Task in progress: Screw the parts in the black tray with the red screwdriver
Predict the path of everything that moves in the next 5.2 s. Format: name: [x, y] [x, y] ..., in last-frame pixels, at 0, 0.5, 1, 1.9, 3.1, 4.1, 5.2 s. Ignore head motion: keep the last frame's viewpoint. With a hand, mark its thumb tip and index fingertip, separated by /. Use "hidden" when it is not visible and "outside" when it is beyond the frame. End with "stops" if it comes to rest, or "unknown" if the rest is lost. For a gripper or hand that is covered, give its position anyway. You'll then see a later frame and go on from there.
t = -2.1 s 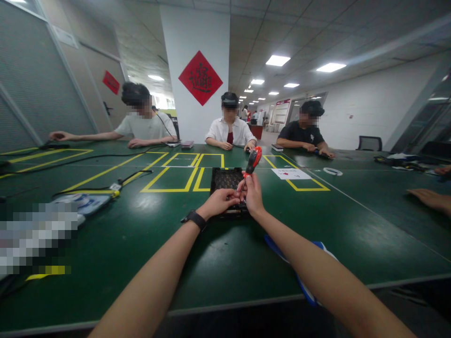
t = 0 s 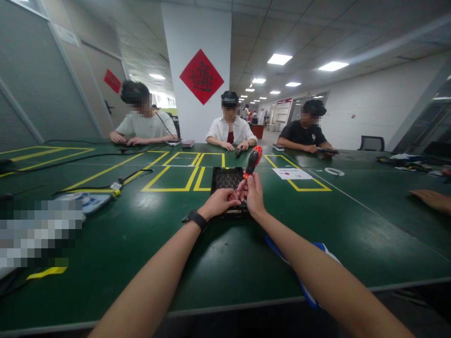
red and black screwdriver: [252, 165] [255, 167] [257, 169] [258, 181] [249, 186] [267, 181] [264, 176]
left hand: [241, 203]/[237, 202] [241, 203]/[237, 203] [240, 202]/[239, 203] [219, 178]/[223, 177] [222, 179]/[226, 179] [232, 192]/[231, 189] [234, 200]/[240, 194]
right hand: [251, 177]/[246, 176] [253, 176]/[247, 174] [254, 176]/[247, 173] [249, 179]/[246, 179] [240, 189]/[236, 185] [262, 177]/[257, 181] [252, 172]/[248, 185]

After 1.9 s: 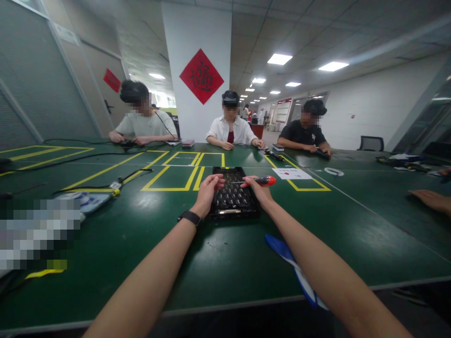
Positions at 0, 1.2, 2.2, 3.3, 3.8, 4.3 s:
red and black screwdriver: [258, 180] [249, 185] [266, 180] [264, 175] [261, 172] [260, 172]
left hand: [218, 177]/[222, 176] [222, 178]/[225, 178] [231, 191]/[231, 188] [234, 199]/[239, 193] [238, 188]/[241, 203] [241, 192]/[241, 208]
right hand: [249, 178]/[246, 178] [239, 188]/[236, 184] [261, 176]/[257, 180] [251, 171]/[248, 184] [255, 172]/[249, 191] [251, 174]/[247, 192]

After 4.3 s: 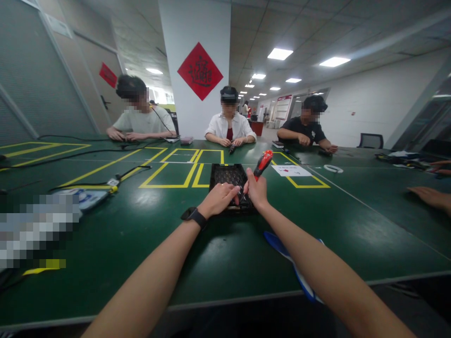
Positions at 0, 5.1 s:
left hand: [240, 189]/[240, 205] [244, 183]/[244, 188]
right hand: [250, 171]/[246, 190] [254, 174]/[250, 173]

